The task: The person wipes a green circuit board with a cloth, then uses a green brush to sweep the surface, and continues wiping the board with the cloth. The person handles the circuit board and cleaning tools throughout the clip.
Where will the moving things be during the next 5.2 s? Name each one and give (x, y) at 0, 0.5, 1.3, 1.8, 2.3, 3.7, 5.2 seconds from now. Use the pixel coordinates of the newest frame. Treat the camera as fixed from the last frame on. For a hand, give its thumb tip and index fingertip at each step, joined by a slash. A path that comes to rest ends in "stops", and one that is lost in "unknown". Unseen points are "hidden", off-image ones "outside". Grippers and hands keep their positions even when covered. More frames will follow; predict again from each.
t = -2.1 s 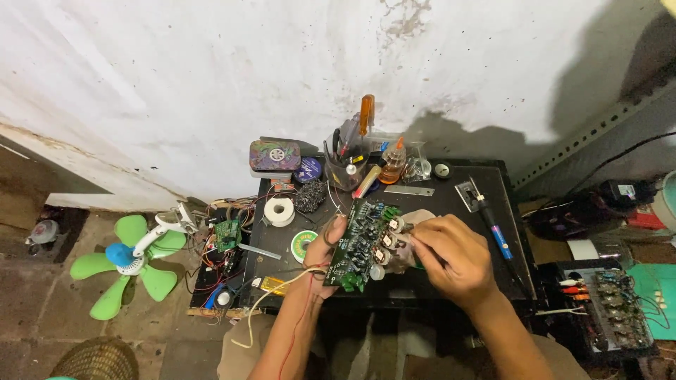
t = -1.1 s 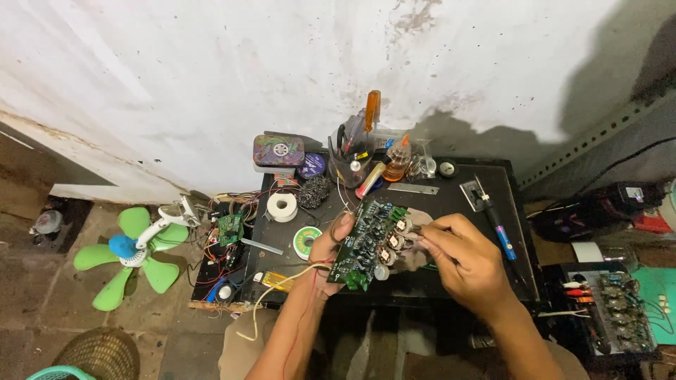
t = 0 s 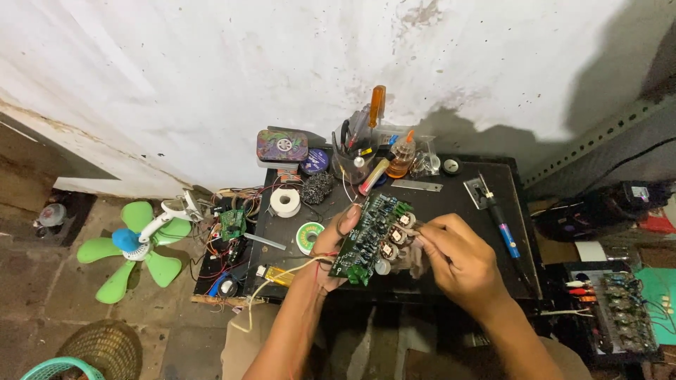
green circuit board with knobs and wires: (373, 237) (372, 235) (370, 243) (371, 241) (358, 237) (362, 233) (355, 231)
beige cloth: (414, 256) (414, 253) (416, 266) (415, 265) (428, 251) (396, 268) (403, 265)
left hand: (356, 244)/(357, 212) (358, 209)/(375, 195) (349, 251)/(360, 211) (339, 279)/(352, 214) (340, 211)/(374, 209) (337, 226)/(352, 205) (336, 200)/(367, 192)
right hand: (421, 238)/(418, 232) (421, 237)/(418, 231) (425, 240)/(424, 233) (426, 239)/(425, 234) (444, 234)/(434, 229) (409, 245)/(405, 236) (415, 245)/(408, 236)

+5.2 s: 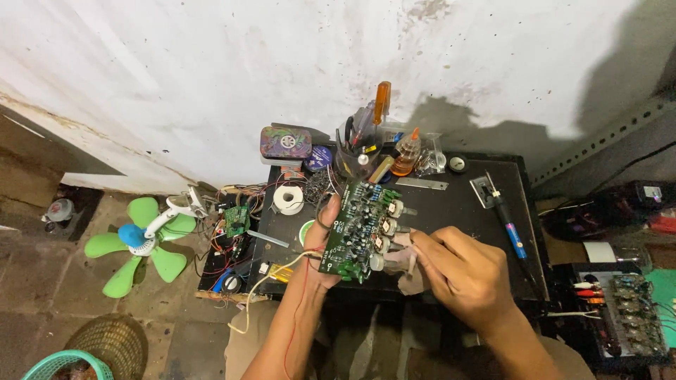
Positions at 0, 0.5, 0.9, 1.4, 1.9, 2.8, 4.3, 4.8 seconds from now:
green circuit board with knobs and wires: (360, 230) (365, 228) (357, 226) (345, 230) (354, 230) (366, 226) (357, 215) (343, 206)
beige cloth: (409, 266) (402, 265) (407, 257) (407, 257) (402, 275) (390, 275) (413, 257) (386, 266)
left hand: (341, 198)/(372, 190) (348, 222)/(354, 199) (329, 202)/(352, 193) (313, 196)/(371, 194) (330, 220)/(342, 195) (352, 237)/(343, 202) (329, 186)/(368, 183) (310, 195)/(314, 180)
right hand: (421, 246)/(414, 236) (420, 241)/(411, 235) (424, 237)/(416, 228) (423, 243)/(421, 230) (412, 256)/(411, 246) (406, 253)/(402, 244) (420, 245)/(415, 235) (399, 249)/(393, 240)

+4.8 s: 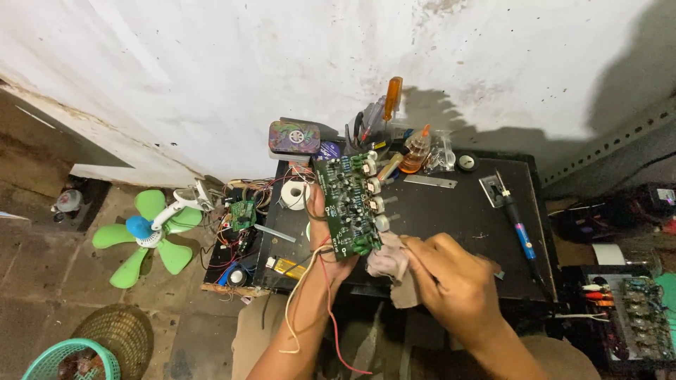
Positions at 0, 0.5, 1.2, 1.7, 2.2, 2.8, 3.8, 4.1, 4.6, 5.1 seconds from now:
green circuit board with knobs and wires: (351, 205) (357, 208) (381, 236) (373, 233) (361, 233) (363, 236) (376, 239) (401, 253) (397, 247) (397, 241)
beige cloth: (394, 267) (394, 265) (437, 259) (439, 233) (430, 225) (448, 217) (446, 216) (446, 206) (451, 200) (455, 227)
thin metal tool: hidden hidden (446, 230) (458, 221) (447, 238) (456, 222) hidden hidden hidden hidden
left hand: (318, 192)/(321, 178) (368, 229)/(325, 193) (361, 206)/(426, 199) (351, 201)/(391, 196) (341, 197)/(384, 188) (339, 211)/(414, 191) (361, 222)/(416, 185) (384, 235)/(414, 220) (371, 232)/(398, 210) (377, 209)/(404, 198)
right hand: (408, 250)/(402, 241) (406, 250)/(403, 239) (450, 236)/(444, 229) (475, 236)/(462, 226) (463, 250)/(462, 205) (489, 232)/(480, 217) (472, 236)/(473, 231) (466, 238)/(463, 233) (454, 241)/(461, 188) (446, 246)/(450, 195)

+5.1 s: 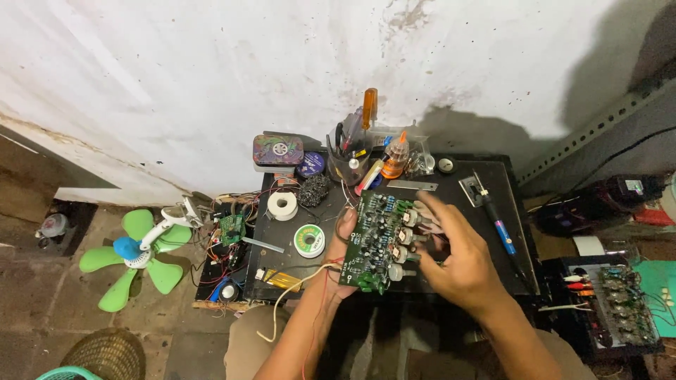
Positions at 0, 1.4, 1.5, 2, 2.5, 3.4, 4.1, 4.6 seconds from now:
green circuit board with knobs and wires: (378, 242) (373, 246) (375, 247) (373, 247) (374, 244) (372, 244) (346, 235) (347, 234)
beige cloth: (429, 224) (430, 248) (430, 248) (420, 243) (421, 242) (421, 244) (429, 230) (431, 238)
thin metal tool: hidden (430, 237) (429, 237) (418, 236) (416, 234) (416, 235) (433, 223) (436, 226)
left hand: (357, 212)/(383, 200) (351, 223)/(387, 213) (352, 231)/(355, 220) (354, 230)/(358, 217) (353, 229)/(357, 214) (344, 252)/(350, 219) (339, 207)/(372, 199) (320, 203)/(378, 191)
right hand: (423, 243)/(422, 194) (435, 243)/(436, 238) (444, 240)/(436, 238) (443, 238)/(431, 234) (440, 238)/(429, 234) (445, 239)/(431, 235) (446, 225)/(436, 232) (454, 235)/(441, 228)

